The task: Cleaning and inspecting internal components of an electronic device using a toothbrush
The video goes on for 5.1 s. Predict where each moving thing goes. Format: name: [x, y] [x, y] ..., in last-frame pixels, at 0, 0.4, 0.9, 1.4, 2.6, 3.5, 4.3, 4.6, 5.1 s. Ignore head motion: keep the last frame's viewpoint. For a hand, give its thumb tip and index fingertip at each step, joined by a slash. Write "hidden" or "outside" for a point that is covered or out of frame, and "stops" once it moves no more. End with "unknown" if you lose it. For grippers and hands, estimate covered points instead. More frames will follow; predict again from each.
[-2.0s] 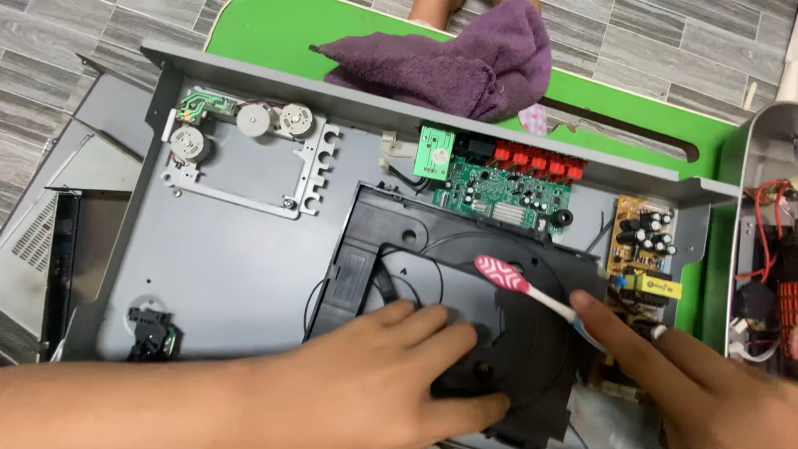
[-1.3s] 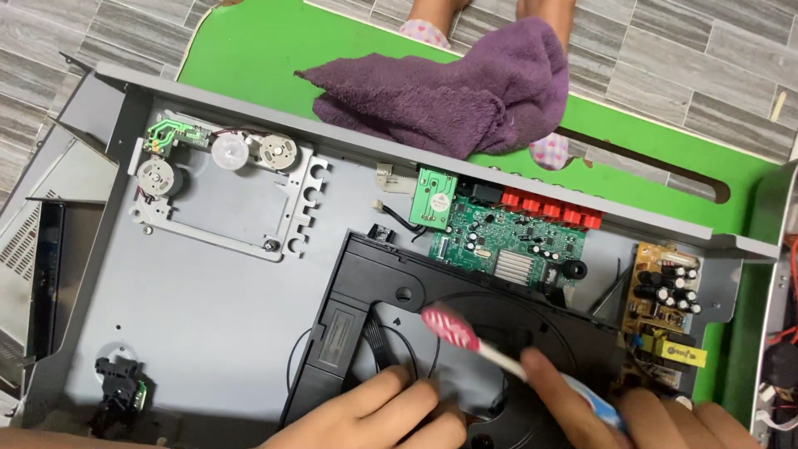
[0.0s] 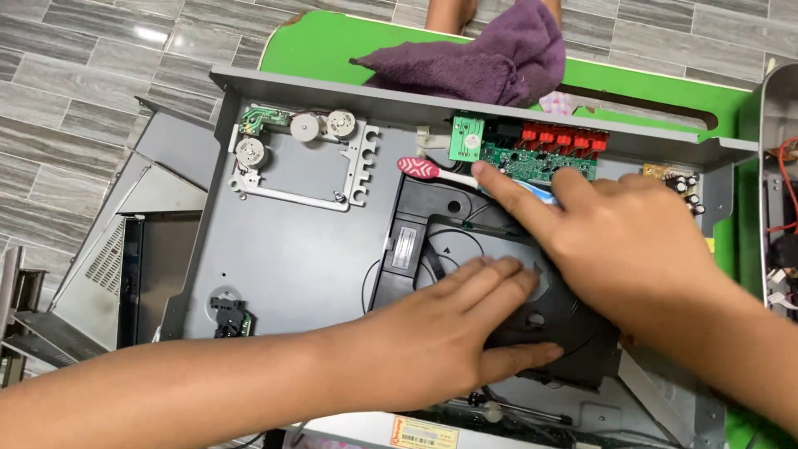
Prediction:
pink, white and blue toothbrush: [489, 186] [586, 202] [589, 216] [517, 190] [666, 249] [663, 252] [631, 289] [669, 427] [543, 374]
black plastic disc tray mechanism: [501, 281] [509, 268] [507, 271] [507, 278] [509, 260] [503, 264] [512, 262] [506, 265] [518, 263]
left hand: [513, 368]/[562, 334] [493, 369]/[553, 348] [496, 365]/[554, 351] [497, 363]/[556, 353] [492, 360]/[552, 342] [500, 376]/[553, 351] [490, 365]/[542, 318] [481, 366]/[520, 298] [495, 364]/[531, 298]
right hand: [550, 224]/[490, 158] [695, 271]/[602, 186] [702, 277]/[605, 201] [583, 243]/[516, 164] [754, 383]/[682, 239] [777, 329]/[691, 236] [713, 333]/[639, 271] outside/[674, 402] outside/[553, 351]

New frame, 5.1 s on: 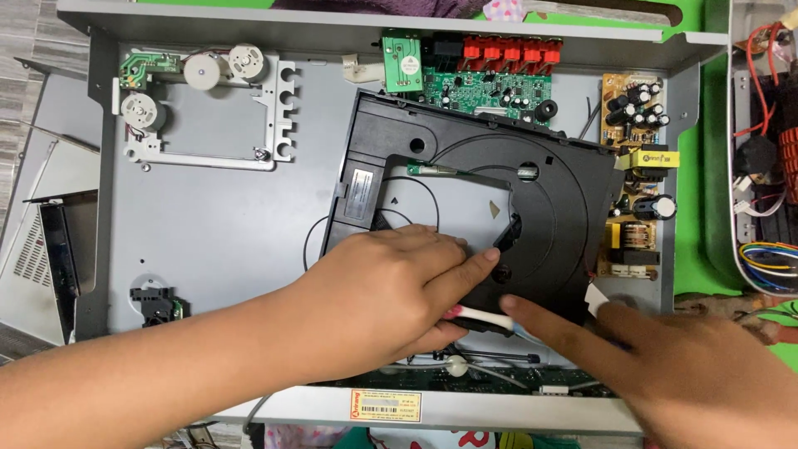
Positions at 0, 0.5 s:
pink, white and blue toothbrush: [511, 324] [569, 341]
right hand: [634, 392]/[521, 301] [645, 365]/[576, 317]

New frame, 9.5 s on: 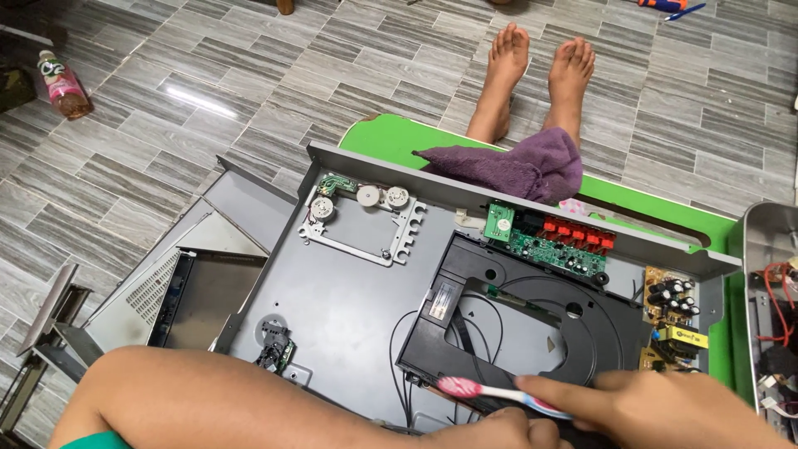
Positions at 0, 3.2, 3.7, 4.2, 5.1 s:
pink, white and blue toothbrush: [524, 398] [581, 412] [592, 413] [578, 402] [554, 383]
black plastic disc tray mechanism: [517, 339] hidden hidden [531, 333] [548, 339]
right hand: [606, 430]/[530, 383] [629, 425]/[585, 398] [642, 431]/[589, 401] unknown

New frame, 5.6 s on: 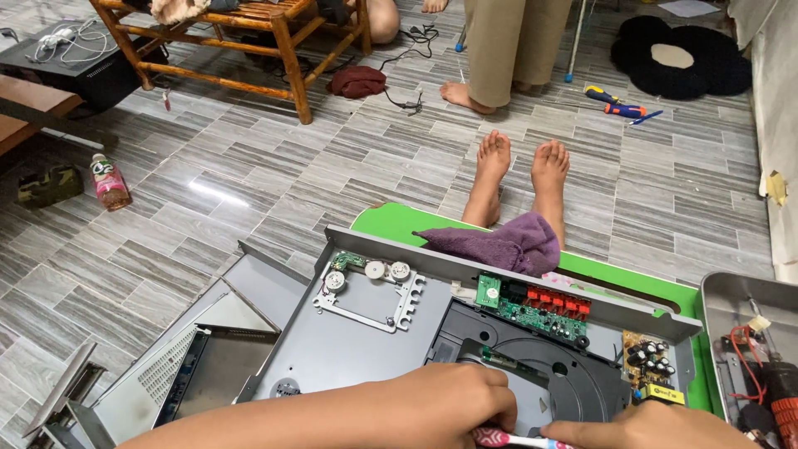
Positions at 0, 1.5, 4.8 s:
pink, white and blue toothbrush: [546, 443] outside hidden
black plastic disc tray mechanism: [524, 384] [517, 388] [561, 390]
left hand: [478, 438]/[497, 431] outside/[487, 423] [503, 434]/[553, 407]
right hand: outside/[558, 433] outside unknown

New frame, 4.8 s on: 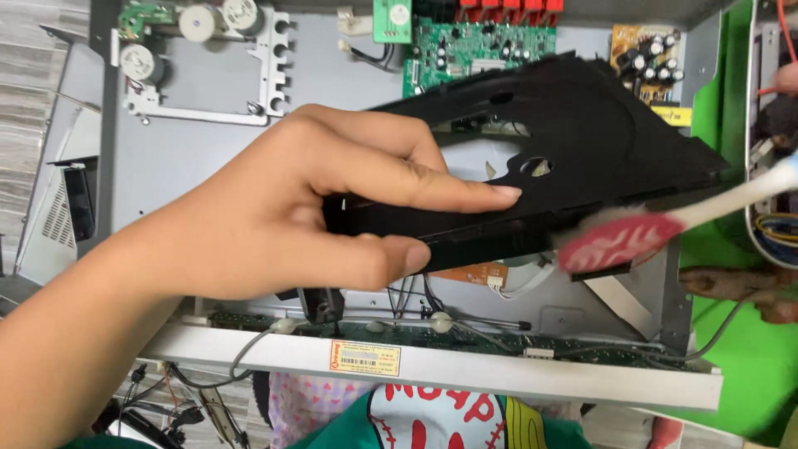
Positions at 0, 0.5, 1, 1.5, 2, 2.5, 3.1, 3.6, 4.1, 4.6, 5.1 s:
pink, white and blue toothbrush: hidden hidden [675, 91] [625, 138] [467, 139] [577, 119] [555, 128] [533, 129] [511, 154] [571, 136] [565, 119]
black plastic disc tray mechanism: [511, 175] [440, 221] [434, 119] [422, 104] [412, 110] [419, 116] [428, 118] [416, 113] [415, 107] [426, 120] [422, 114]
left hand: [409, 266]/[494, 207] [329, 241]/[454, 179] [330, 85]/[437, 57] [329, 44]/[421, 64] [327, 30]/[391, 47] [334, 50]/[391, 79] [345, 56]/[418, 65] [328, 51]/[405, 63] [323, 38]/[398, 55] [338, 64]/[423, 66] [333, 45]/[411, 74]

